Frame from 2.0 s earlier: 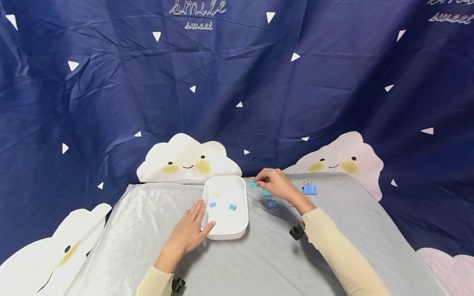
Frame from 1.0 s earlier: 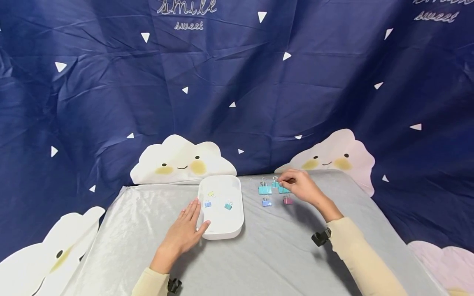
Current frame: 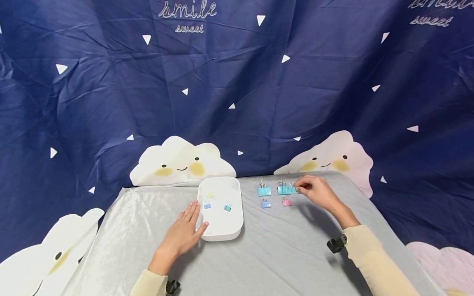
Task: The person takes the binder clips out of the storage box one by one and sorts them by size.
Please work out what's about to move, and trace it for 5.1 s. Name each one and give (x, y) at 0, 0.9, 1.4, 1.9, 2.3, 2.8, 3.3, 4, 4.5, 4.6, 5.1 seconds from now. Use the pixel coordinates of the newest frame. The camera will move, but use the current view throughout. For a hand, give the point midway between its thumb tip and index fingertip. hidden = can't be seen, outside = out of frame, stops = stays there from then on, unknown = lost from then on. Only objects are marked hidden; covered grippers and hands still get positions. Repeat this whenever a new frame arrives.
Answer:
medium teal binder clip: (293, 189) (303, 193) (305, 195) (305, 199) stops
right hand: (301, 188) (312, 191) (314, 193) (313, 196) (315, 198) (314, 199) (315, 199) (315, 197) (303, 186) (298, 185) (268, 180)

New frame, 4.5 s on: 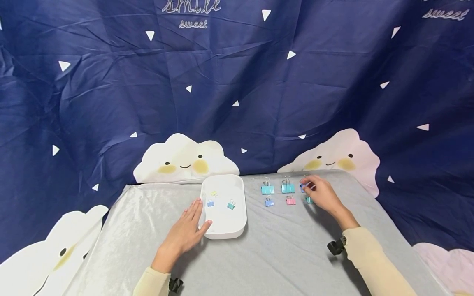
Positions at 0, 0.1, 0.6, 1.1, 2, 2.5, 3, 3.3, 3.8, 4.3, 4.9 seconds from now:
right hand: (308, 185) (302, 184) (272, 179) (241, 179) (233, 200) (238, 205) (234, 203) (233, 203) (232, 200) (233, 199) (237, 195)

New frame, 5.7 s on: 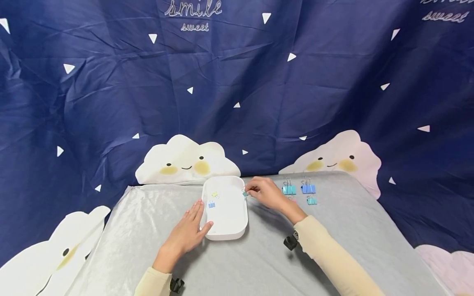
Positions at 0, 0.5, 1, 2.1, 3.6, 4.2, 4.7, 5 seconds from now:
small teal binder clip: (245, 194) (256, 194) (266, 197) (274, 215) (273, 219) stops
right hand: (251, 191) (262, 192) (273, 197) (282, 215) (282, 218) (283, 216) (283, 210) (275, 204)

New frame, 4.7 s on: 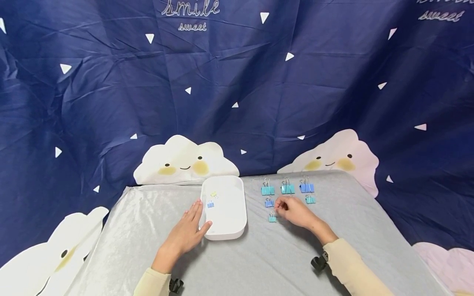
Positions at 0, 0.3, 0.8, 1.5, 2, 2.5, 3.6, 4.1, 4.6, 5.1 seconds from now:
small blue binder clip: (210, 205) (210, 205) (210, 205) (210, 205) (210, 205) (210, 205) (213, 203) (214, 201) (217, 200) (221, 198)
right hand: (281, 209) (274, 204) (250, 193) (223, 185) (213, 191) (217, 205) (220, 200) (222, 198) (224, 197) (228, 195)

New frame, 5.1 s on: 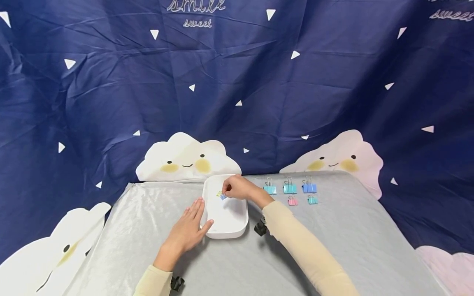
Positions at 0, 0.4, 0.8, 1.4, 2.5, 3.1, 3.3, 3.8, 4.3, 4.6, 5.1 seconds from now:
small blue binder clip: (223, 197) (227, 197) (235, 195) (253, 191) (286, 201) (295, 209) (298, 213) stops
right hand: (230, 194) (234, 195) (242, 194) (261, 190) (295, 199) (304, 208) (306, 211) stops

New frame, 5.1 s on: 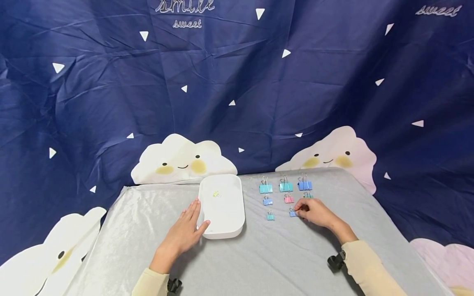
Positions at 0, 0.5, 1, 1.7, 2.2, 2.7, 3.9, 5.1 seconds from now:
right hand: (302, 212) (302, 206) (296, 199) (269, 186) (243, 180) (224, 180) (218, 191) (225, 197)

